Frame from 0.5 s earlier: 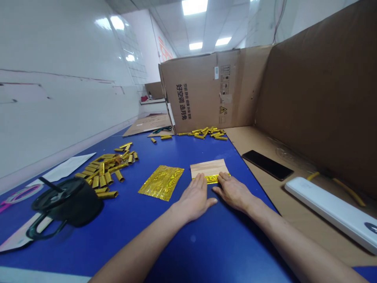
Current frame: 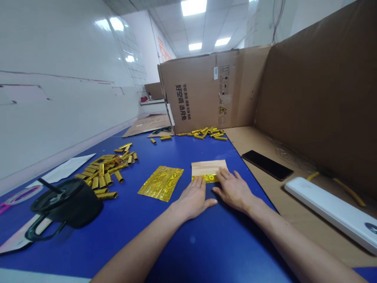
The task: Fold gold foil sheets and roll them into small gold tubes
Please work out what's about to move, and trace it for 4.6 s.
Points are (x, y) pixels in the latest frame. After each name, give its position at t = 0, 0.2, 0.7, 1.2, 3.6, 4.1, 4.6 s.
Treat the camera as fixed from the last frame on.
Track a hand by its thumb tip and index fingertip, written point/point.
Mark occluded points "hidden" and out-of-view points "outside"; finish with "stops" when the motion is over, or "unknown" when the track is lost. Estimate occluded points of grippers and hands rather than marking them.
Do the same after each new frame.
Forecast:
gold foil sheet with tan paper backing: (210, 171) (211, 171) (208, 177) (220, 189) (213, 188) stops
square gold foil sheet: (161, 182) (161, 182) (162, 182) (172, 182) stops
left hand: (216, 201)/(206, 181) (216, 201)/(206, 181) (204, 186)/(195, 173) (209, 196)/(209, 182) (207, 191)/(205, 193) (206, 191)/(206, 192) (212, 197)/(208, 198)
right hand: (214, 189)/(215, 175) (211, 192)/(209, 182) (203, 211)/(205, 199) (208, 189)/(203, 190) (223, 182)/(223, 187) (223, 184)/(224, 186) (224, 182)/(226, 183)

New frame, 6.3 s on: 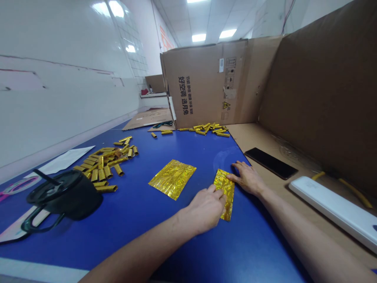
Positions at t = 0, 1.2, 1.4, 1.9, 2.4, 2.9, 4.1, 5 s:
left hand: (226, 209)/(225, 203) (230, 213)/(229, 200) (228, 212)/(229, 200) (237, 215)/(230, 200) (232, 207)/(234, 186) (245, 266)/(243, 206) outside/(246, 215) unknown
right hand: (227, 174)/(232, 165) (218, 182)/(222, 163) (218, 181)/(223, 164) unknown

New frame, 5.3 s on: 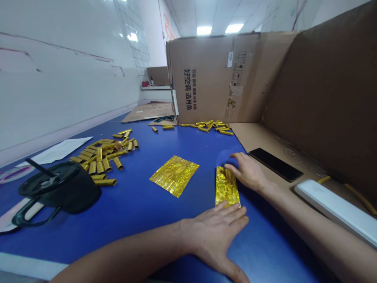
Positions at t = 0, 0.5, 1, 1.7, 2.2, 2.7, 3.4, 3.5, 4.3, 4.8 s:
left hand: outside/(251, 218) outside/(251, 217) outside/(259, 229) (250, 262)/(240, 200) unknown
right hand: (224, 167)/(227, 160) (204, 178)/(204, 160) unknown

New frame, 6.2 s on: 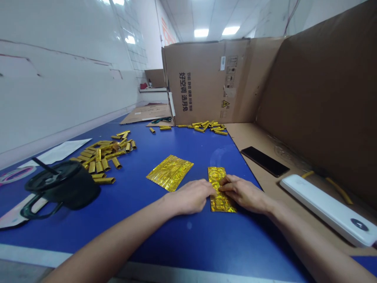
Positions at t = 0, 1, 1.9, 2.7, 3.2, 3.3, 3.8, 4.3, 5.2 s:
left hand: (207, 197)/(220, 200) (213, 195)/(216, 196) (215, 194)/(210, 196) (211, 189)/(207, 194) (212, 194)/(225, 187) (210, 195)/(225, 189) (213, 196)/(226, 190) (214, 196)/(226, 189) (227, 215)/(230, 199)
right hand: (225, 191)/(216, 194) (225, 214)/(216, 193) (226, 192)/(234, 199) (227, 191)/(236, 200) (228, 192)/(229, 191) (228, 193)/(228, 187) (229, 189)/(232, 189) (231, 186)/(235, 192) (231, 184)/(237, 187)

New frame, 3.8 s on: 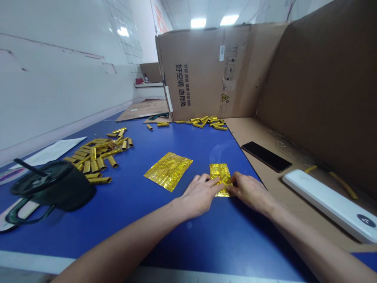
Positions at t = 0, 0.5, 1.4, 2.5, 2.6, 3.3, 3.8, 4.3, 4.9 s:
gold foil sheet with tan paper backing: (221, 179) (222, 179) (218, 187) (217, 188) (217, 188) (216, 190) (215, 195) stops
left hand: (214, 193)/(226, 187) (214, 194)/(226, 187) (228, 213)/(232, 196) (241, 243)/(238, 204) (241, 244)/(238, 203) (247, 256)/(239, 208) (255, 264)/(244, 209) (254, 261)/(246, 208) (254, 261)/(246, 206)
right hand: (230, 186)/(233, 186) (231, 183)/(236, 189) (232, 181)/(238, 183) (227, 183)/(232, 162) (227, 186)/(230, 163) (225, 181)/(232, 162) (218, 179)/(223, 159) (217, 174)/(221, 157) (219, 178)/(222, 161)

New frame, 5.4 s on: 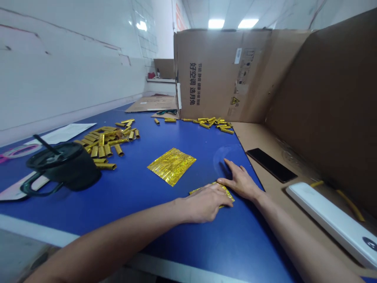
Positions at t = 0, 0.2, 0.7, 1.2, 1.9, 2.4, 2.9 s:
left hand: (222, 205)/(234, 207) (217, 200)/(231, 200) (212, 194)/(223, 193) (210, 187)/(216, 187) (206, 181)/(210, 183) (207, 187)/(218, 185) (207, 190)/(211, 189)
right hand: (219, 179)/(224, 160) (223, 182)/(224, 164) (223, 187)/(225, 166) unknown

